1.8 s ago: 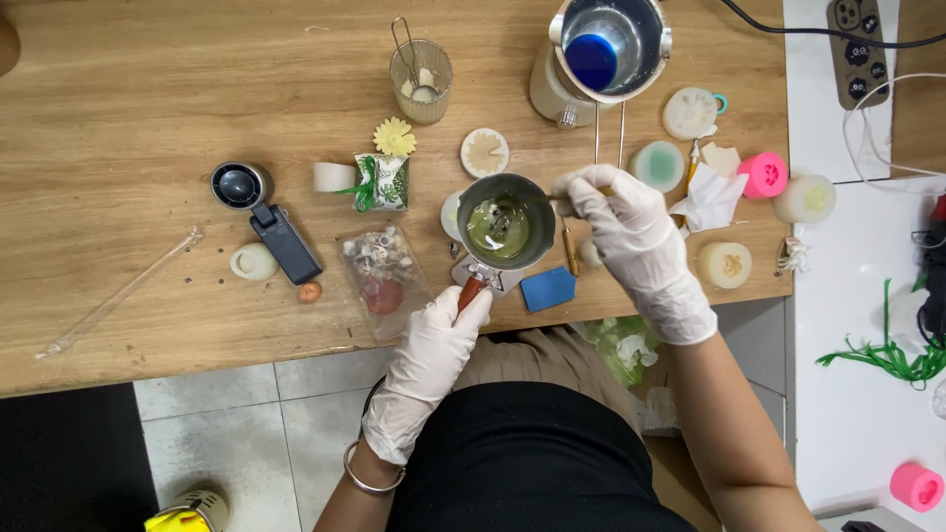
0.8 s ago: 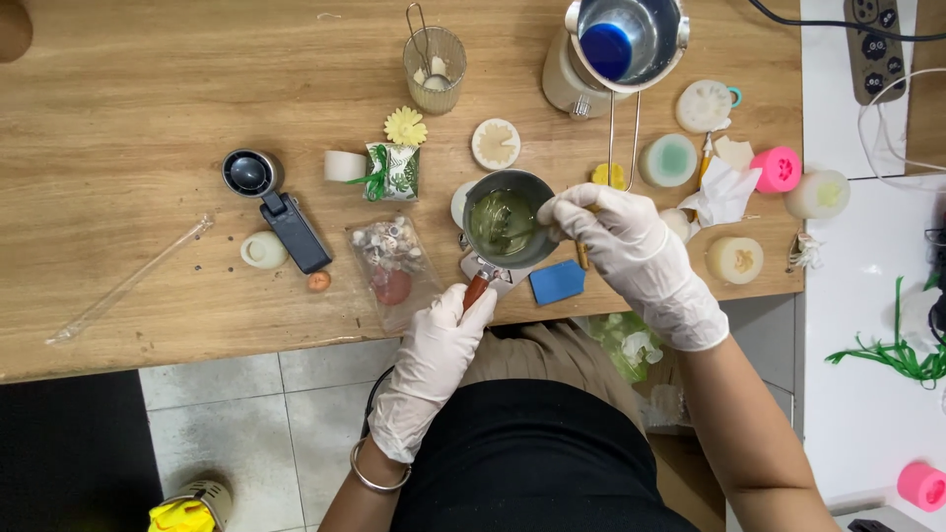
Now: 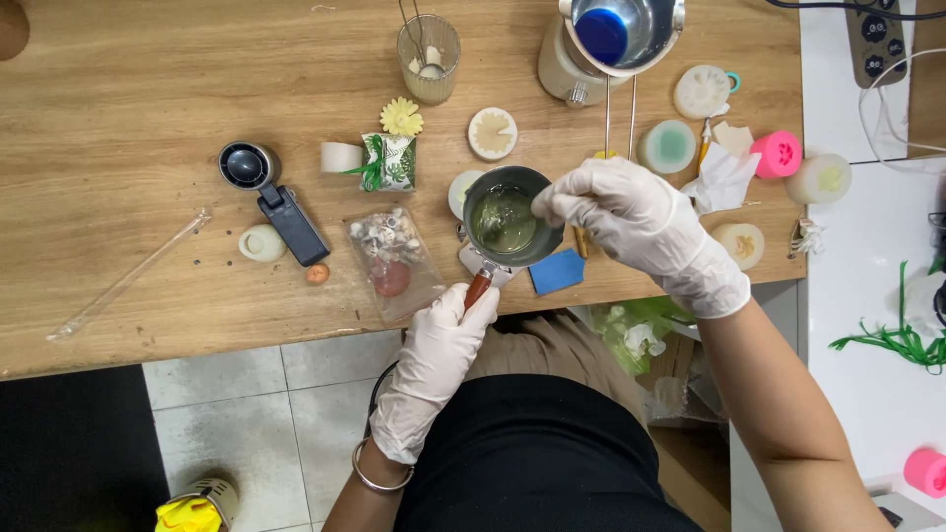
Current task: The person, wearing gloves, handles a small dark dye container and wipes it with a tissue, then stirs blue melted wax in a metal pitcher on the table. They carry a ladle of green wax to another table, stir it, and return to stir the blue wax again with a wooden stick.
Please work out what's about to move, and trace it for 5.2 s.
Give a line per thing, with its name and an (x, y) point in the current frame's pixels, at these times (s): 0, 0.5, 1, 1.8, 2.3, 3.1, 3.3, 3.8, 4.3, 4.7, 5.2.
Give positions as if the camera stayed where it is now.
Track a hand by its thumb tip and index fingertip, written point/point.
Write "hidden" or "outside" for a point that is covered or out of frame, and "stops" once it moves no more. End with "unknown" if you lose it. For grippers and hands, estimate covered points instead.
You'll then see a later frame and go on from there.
thin gold stirring spoon: (534, 214) (541, 204) (532, 192) (539, 190) (526, 198) (536, 188) (536, 181) (521, 209) (532, 214) (533, 210) (532, 194)
right hand: (569, 187)/(560, 188) (561, 192)/(553, 193) (557, 177)/(555, 189) (544, 188)/(542, 191) (551, 177)/(546, 182) (547, 190)/(547, 193) (541, 192)/(543, 193) (545, 182)/(543, 190) (544, 191)/(543, 200) (540, 189)/(540, 198) (546, 188)/(541, 191)

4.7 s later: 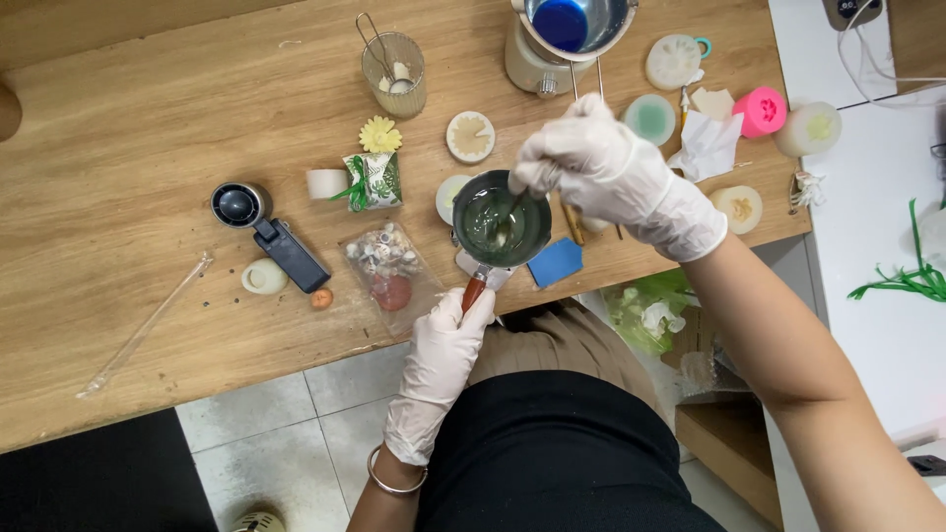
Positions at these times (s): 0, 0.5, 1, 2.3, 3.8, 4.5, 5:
thin gold stirring spoon: (516, 202) (514, 187) (516, 176) (512, 185) (521, 191) (513, 190) (516, 179)
right hand: (520, 181)/(521, 189) (526, 179)/(523, 183) (529, 164)/(528, 175) (533, 174)/(529, 179) (530, 196)/(525, 198) (524, 202)/(519, 203) (530, 189)/(522, 195)

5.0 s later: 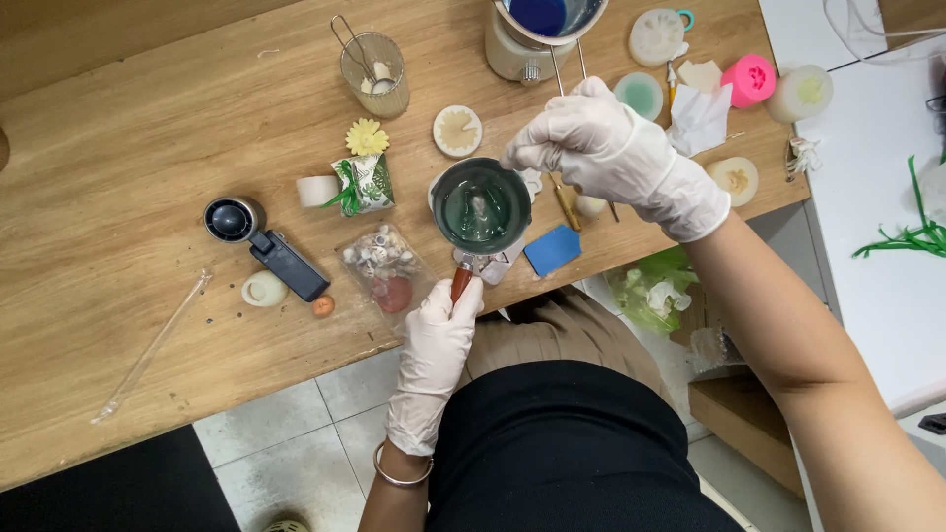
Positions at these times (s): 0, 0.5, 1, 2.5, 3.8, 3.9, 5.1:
small metal ladle pot with wooden handle: (480, 208) (490, 210) (493, 211) (749, 288) outside outside outside
thin gold stirring spoon: (500, 173) (501, 177) (508, 188) (825, 306) outside outside outside
left hand: (478, 288)/(472, 296) (483, 288)/(478, 297) (485, 291)/(479, 294) (710, 346)/(687, 349) outside/(935, 331) outside/(930, 316) outside
right hand: (514, 181)/(508, 188) (522, 177)/(513, 184) (532, 181)/(524, 184) (866, 303)/(839, 301) outside outside outside

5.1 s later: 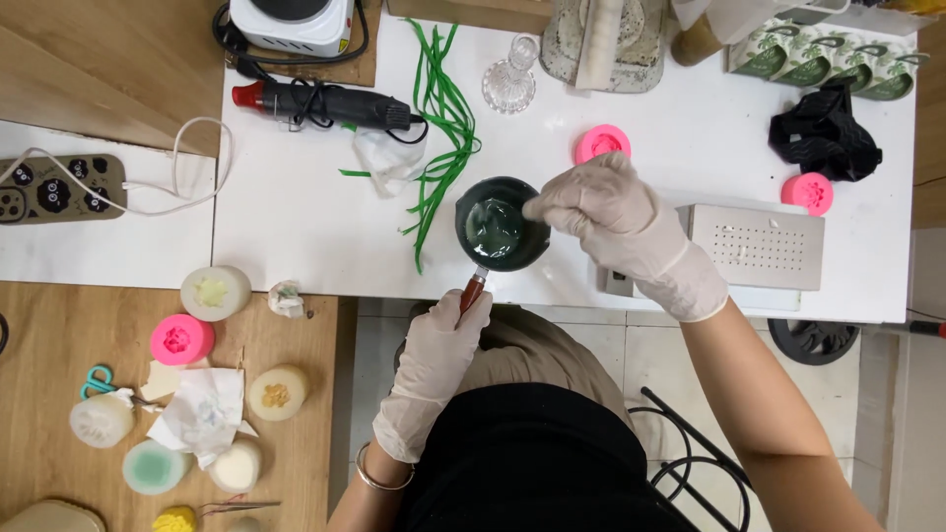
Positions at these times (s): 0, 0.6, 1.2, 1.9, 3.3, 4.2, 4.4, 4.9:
small metal ladle pot with wooden handle: (501, 226) (553, 179) (557, 167) (556, 171) (582, 181) (590, 173) stops
thin gold stirring spoon: (525, 216) (613, 151) (608, 152) (604, 146) (614, 181) (648, 174) (637, 161) (637, 160)
left hand: (483, 314)/(481, 304) (541, 268)/(543, 253) (533, 268)/(547, 232) (540, 264)/(546, 244) (568, 254)/(558, 273) (570, 253)/(561, 252) (575, 244)/(567, 246) (554, 262)/(567, 237)
right hand: (551, 211)/(548, 213) (625, 150)/(615, 156) (635, 147)/(632, 150) (620, 169)/(616, 171) (626, 220)/(628, 207) (654, 182)/(655, 178) (656, 181)/(651, 179) (649, 180)/(664, 194)

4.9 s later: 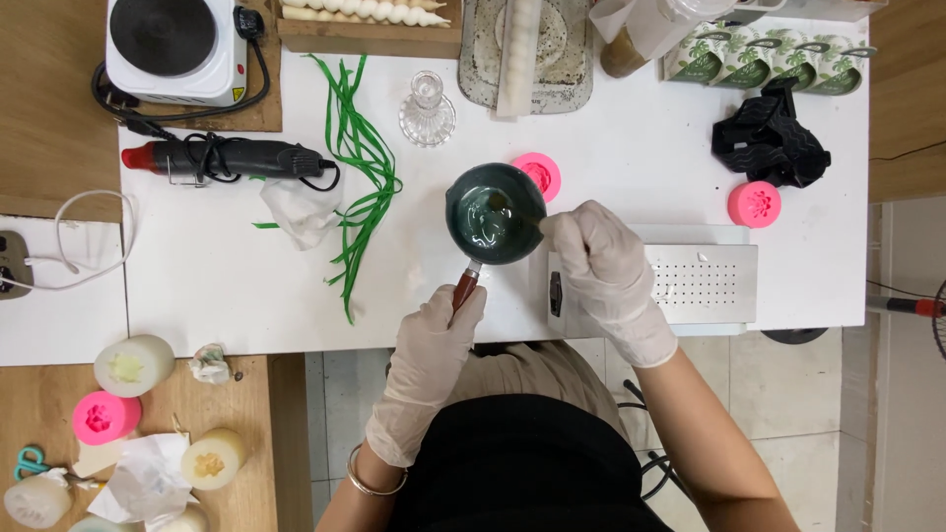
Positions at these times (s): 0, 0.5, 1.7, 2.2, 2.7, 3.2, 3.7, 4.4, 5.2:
small metal ladle pot with wooden handle: (495, 216) (481, 210) (466, 229) (403, 285) (303, 487) outside outside outside outside
thin gold stirring spoon: (532, 219) (546, 206) (517, 262) (435, 259) (318, 474) outside outside outside outside
left hand: (467, 320)/(478, 293) (441, 309)/(448, 278) (456, 319)/(452, 313) (426, 357)/(440, 370) outside outside outside outside outside
right hand: (549, 238)/(561, 256) (567, 235)/(566, 222) (543, 254)/(547, 259) (459, 269)/(453, 274) (350, 469)/(341, 440) outside outside outside outside

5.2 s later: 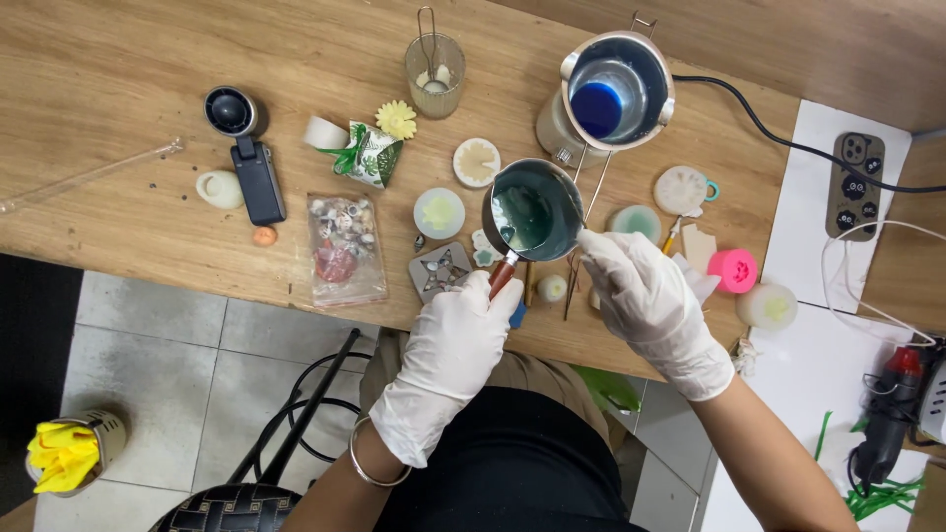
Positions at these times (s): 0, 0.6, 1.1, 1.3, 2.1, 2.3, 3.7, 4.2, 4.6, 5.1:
small metal ladle pot with wooden handle: (532, 213) (517, 180) (431, 164) (384, 169) (407, 175) (409, 169) (377, 170) (388, 168) (394, 170) (429, 167)
thin gold stirring spoon: (582, 236) (605, 191) (640, 122) (636, 110) (640, 107) (641, 95) (623, 119) (629, 111) (640, 139) (625, 120)
left hand: (502, 310)/(510, 284) (481, 264)/(484, 252) (415, 258)/(421, 246) (380, 254)/(387, 267) (399, 256)/(403, 272) (398, 253)/(403, 269) (373, 250)/(383, 268) (381, 244)/(390, 262) (384, 243)/(392, 260) (403, 238)/(411, 256)
right hand: (594, 266)/(584, 237) (659, 220)/(639, 211) (681, 115)/(672, 123) (651, 105)/(657, 118) (651, 93)/(648, 111) (655, 86)/(645, 105) (674, 80)/(662, 102) (676, 73)/(667, 93) (661, 151)/(674, 140) (584, 166)/(570, 156)

